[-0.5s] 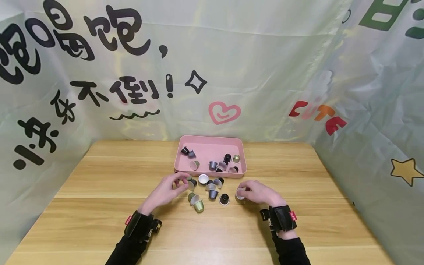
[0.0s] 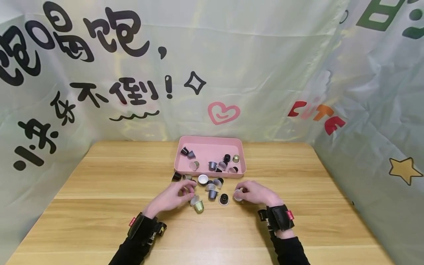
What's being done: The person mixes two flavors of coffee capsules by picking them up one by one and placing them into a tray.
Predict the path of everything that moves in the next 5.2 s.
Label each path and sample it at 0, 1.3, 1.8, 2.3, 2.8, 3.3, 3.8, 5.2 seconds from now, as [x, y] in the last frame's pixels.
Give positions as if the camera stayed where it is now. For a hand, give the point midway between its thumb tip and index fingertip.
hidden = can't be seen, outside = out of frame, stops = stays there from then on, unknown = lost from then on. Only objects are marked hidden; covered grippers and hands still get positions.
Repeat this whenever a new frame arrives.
black coffee capsule: [239, 195] [232, 200] [232, 202] [233, 198] [233, 186] [227, 161] [207, 145] [207, 145]
left hand: [198, 192] [203, 198] [202, 199] [201, 202] [200, 206] stops
right hand: [238, 197] [231, 199] [231, 199] [232, 195] [232, 179] [227, 157] [230, 153] [238, 168]

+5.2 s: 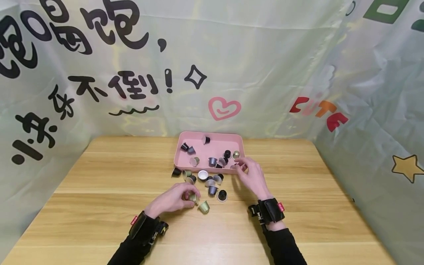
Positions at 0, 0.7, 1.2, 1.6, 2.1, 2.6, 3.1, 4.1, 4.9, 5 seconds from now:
green coffee capsule: [193, 197] [194, 194] [193, 190] [192, 188] [191, 185] [190, 186] [191, 190] [191, 195] [187, 177] [189, 171]
left hand: [199, 204] [199, 199] [201, 195] [201, 193] [201, 190] [201, 189] [203, 193] [201, 191] [197, 174] [199, 168]
right hand: [239, 165] [237, 166] [236, 167] [235, 169] [234, 169] [233, 171] stops

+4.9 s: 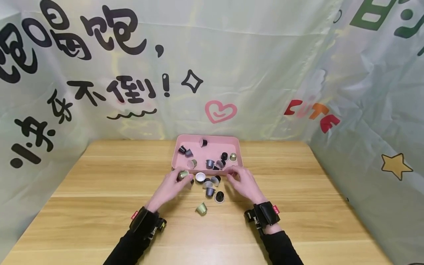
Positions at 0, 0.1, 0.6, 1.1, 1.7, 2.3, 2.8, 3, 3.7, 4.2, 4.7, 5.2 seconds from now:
green coffee capsule: [184, 175] [185, 169] [206, 164] stops
black coffee capsule: [219, 197] [219, 197] [219, 197] [219, 197] [219, 196] [219, 196] [220, 196] [219, 195] [221, 189] [219, 189] [219, 188] [223, 179]
left hand: [194, 176] [196, 170] [191, 160] [190, 175] [191, 178] [192, 179] [192, 179] [193, 180] [196, 184] [202, 190] stops
right hand: [229, 175] [229, 175] [230, 175] [223, 191] [222, 199] [223, 201] [223, 199] [223, 198] [223, 193] [220, 191] [220, 191] [224, 182]

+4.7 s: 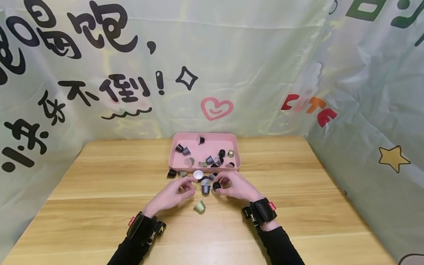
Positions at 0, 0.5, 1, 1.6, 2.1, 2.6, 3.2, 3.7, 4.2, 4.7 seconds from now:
black coffee capsule: [217, 186] [221, 177] [226, 166] [223, 152] [211, 144] stops
green coffee capsule: [200, 208] [200, 208] [200, 208] [199, 207] [199, 208] [197, 208] [196, 204] [194, 198] [193, 193] [193, 192]
left hand: [199, 189] [200, 191] [204, 200] [204, 211] [204, 213] [203, 213] [202, 209] [202, 203] [201, 198] [201, 196]
right hand: [217, 189] [221, 179] [227, 166] [223, 149] [230, 158] [230, 160] [230, 161] [230, 161] [228, 163] [225, 166]

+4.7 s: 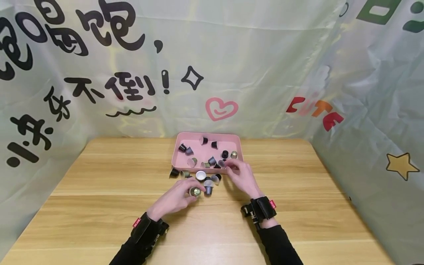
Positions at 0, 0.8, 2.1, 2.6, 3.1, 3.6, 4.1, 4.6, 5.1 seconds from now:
green coffee capsule: [195, 192] [195, 193] [195, 188] [195, 190] [196, 192] [190, 182] [185, 160] [181, 155] [188, 163]
left hand: [204, 197] [205, 198] [204, 192] [205, 195] [206, 196] [199, 184] [194, 162] [186, 155] [186, 159]

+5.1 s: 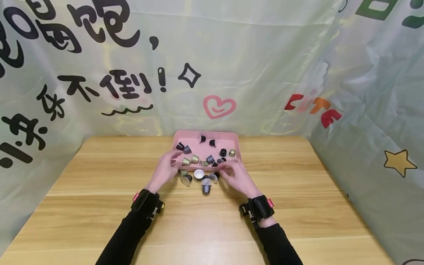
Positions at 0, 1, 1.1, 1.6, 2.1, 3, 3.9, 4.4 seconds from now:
black coffee capsule: [215, 177] [214, 177] [214, 177] [215, 178] [216, 182] [217, 183] [213, 155] [207, 147]
left hand: [184, 158] [183, 172] stops
right hand: [222, 172] [218, 180] [218, 180] [218, 182] [220, 185] [219, 186] [212, 155] [209, 147]

